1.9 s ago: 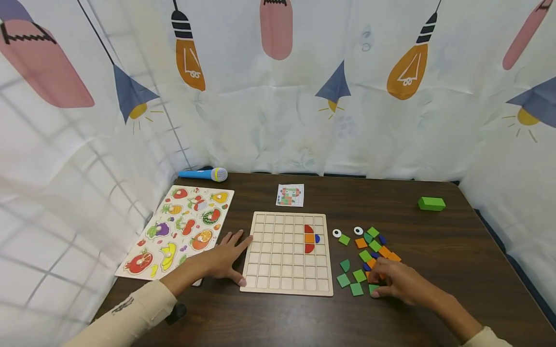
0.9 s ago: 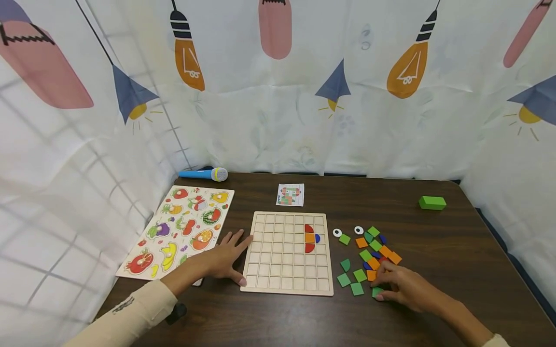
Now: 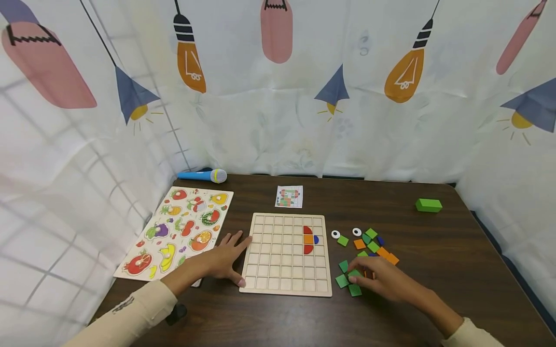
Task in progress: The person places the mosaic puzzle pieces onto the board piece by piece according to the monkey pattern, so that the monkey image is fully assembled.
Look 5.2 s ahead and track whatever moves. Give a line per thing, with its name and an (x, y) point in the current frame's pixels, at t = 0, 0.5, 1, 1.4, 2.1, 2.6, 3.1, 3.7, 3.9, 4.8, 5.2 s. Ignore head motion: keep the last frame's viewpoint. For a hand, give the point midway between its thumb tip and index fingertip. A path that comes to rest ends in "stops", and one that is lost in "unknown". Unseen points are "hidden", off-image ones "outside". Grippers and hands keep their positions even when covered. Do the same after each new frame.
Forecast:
green square tile: (354, 275) (331, 257) (318, 246) (303, 248) (297, 249) stops
right hand: (342, 279) (319, 262) (308, 251) (295, 252) (289, 252) (289, 252) (296, 245) (329, 230) (331, 232) (326, 236) (323, 238)

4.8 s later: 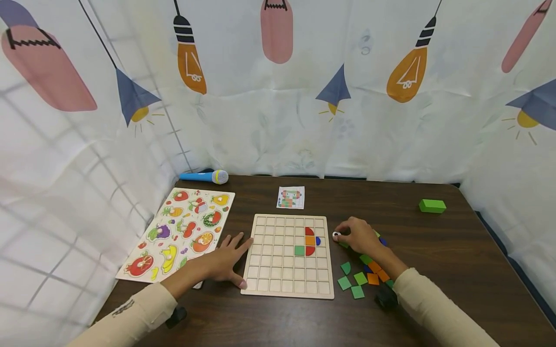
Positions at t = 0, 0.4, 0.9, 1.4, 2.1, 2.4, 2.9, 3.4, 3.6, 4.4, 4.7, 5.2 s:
round white eye piece: (336, 235) (334, 236) (332, 237) (326, 234) (307, 236) (302, 238) stops
right hand: (327, 237) (324, 239) (320, 239) (315, 238) (298, 238) (293, 240) (290, 242) (291, 243) (292, 243) (304, 237) (329, 232) (365, 235)

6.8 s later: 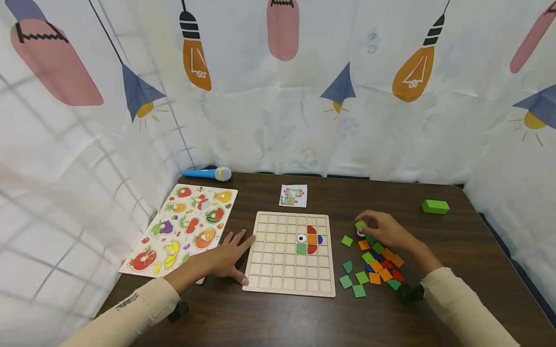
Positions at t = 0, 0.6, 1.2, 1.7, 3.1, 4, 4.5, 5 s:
lime green square tile: (361, 225) (337, 225) (315, 224) (306, 226) (301, 229) stops
right hand: (351, 228) (328, 226) (307, 224) (298, 229) (294, 231) (307, 225) (331, 234) (338, 242)

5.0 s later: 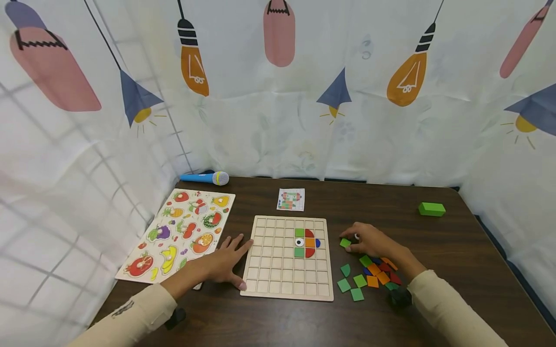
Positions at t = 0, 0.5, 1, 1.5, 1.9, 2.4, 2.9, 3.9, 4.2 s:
lime green square tile: (345, 243) (346, 242) (339, 238) (321, 234) (308, 229) (296, 230) (290, 229) stops
right hand: (336, 245) (337, 246) (328, 241) (311, 237) (299, 232) (287, 231) (281, 233) (280, 233) (290, 228)

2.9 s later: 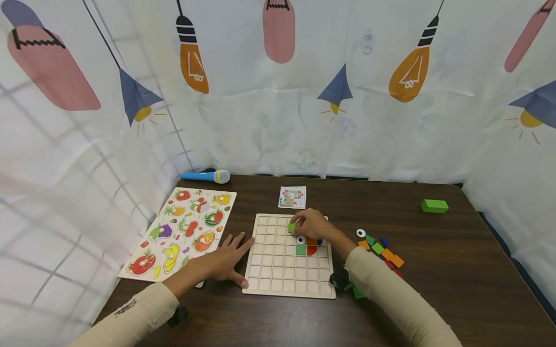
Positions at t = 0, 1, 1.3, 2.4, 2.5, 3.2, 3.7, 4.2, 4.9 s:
lime green square tile: (378, 248) (378, 248) (378, 248) (378, 248) (377, 248) (377, 247) (339, 232) (298, 229) (282, 228)
right hand: (282, 231) (281, 231) (292, 227) (368, 247) (369, 248) (369, 249) (329, 236) (289, 230) (273, 231)

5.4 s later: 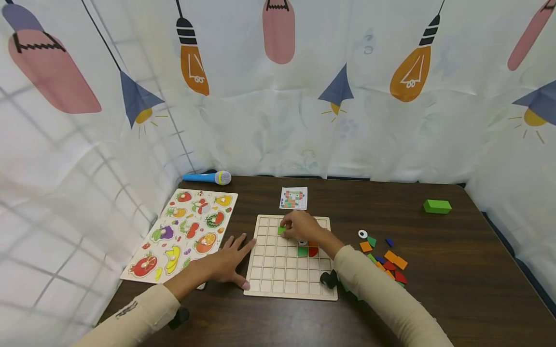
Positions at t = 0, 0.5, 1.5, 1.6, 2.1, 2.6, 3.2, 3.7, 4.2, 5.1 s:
red quarter-circle tile: (400, 277) (400, 277) (400, 277) (400, 277) (400, 277) (401, 275) (396, 266) (354, 245) (294, 230) (274, 229)
right hand: (271, 233) (278, 231) (378, 265) (383, 268) (394, 278) (393, 279) (389, 273) (345, 250) (286, 232) (266, 231)

